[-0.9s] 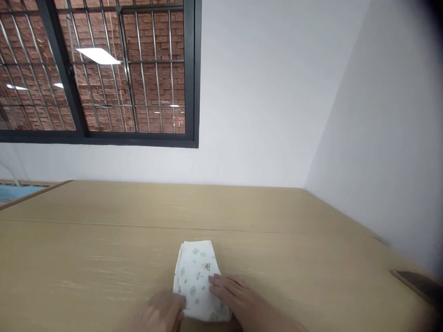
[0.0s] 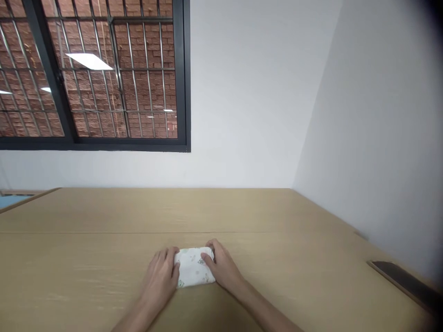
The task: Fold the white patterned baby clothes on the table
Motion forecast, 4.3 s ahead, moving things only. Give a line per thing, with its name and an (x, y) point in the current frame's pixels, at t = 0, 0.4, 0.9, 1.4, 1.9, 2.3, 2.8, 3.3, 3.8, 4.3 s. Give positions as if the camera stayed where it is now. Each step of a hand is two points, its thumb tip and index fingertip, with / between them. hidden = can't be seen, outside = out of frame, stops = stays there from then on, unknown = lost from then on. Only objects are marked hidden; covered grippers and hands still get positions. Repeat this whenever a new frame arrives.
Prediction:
white patterned baby pants: (194, 267) (193, 262) (189, 266) (189, 267) (190, 267) (192, 264) (189, 269) (176, 253) (175, 253) (178, 256)
left hand: (174, 263)/(178, 256) (193, 281)/(200, 254) (186, 287)/(187, 256) (186, 291)/(182, 257) (184, 289)/(182, 260) (171, 278)/(181, 263) (172, 264)/(172, 253) (180, 287)/(185, 261) (188, 300)/(189, 270) (181, 281)/(184, 265)
right hand: (207, 251)/(206, 248) (184, 282)/(181, 252) (191, 285)/(190, 256) (199, 277)/(196, 250) (207, 288)/(196, 254) (211, 277)/(198, 258) (201, 253)/(202, 248) (183, 256)/(181, 237) (176, 264)/(167, 253) (186, 243)/(184, 228)

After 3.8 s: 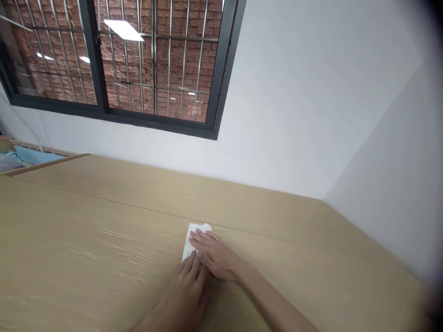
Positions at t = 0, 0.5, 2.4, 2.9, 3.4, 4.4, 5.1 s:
white patterned baby pants: hidden hidden hidden hidden (198, 294) (213, 255) (212, 253)
left hand: (206, 292)/(208, 262) (201, 272)/(204, 256) unknown
right hand: (197, 254)/(188, 240) (206, 233)/(204, 218) unknown

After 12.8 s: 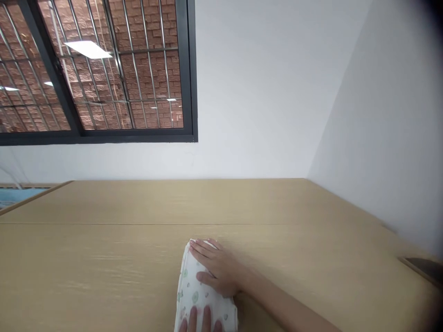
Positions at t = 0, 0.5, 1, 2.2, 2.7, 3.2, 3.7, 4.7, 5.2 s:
white patterned baby pants: (203, 290) (201, 285) (203, 273) (203, 250) (203, 254) (202, 252) (206, 253) (206, 255) (203, 262)
right hand: (198, 278)/(188, 248) (216, 307)/(211, 295) unknown

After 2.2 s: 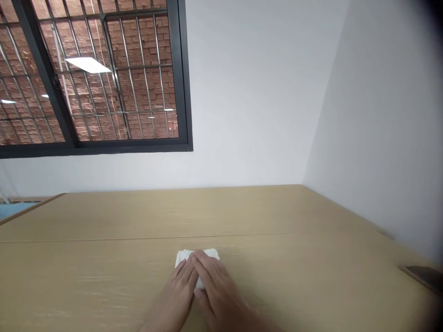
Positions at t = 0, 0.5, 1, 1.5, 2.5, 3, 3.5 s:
white patterned baby pants: (197, 266) (198, 271) (197, 268) (200, 270) (200, 272) (197, 280) (201, 283)
left hand: (189, 283)/(203, 260) (181, 288)/(192, 266) (186, 288)/(188, 263) (184, 280)/(186, 266) (208, 320)/(216, 310) outside/(218, 305) (185, 283)/(182, 288)
right hand: (202, 289)/(194, 260) (209, 290)/(205, 257) (220, 285)/(204, 259) (213, 250)/(210, 243) (195, 317)/(180, 291) (207, 281)/(198, 256) (212, 269)/(208, 247)

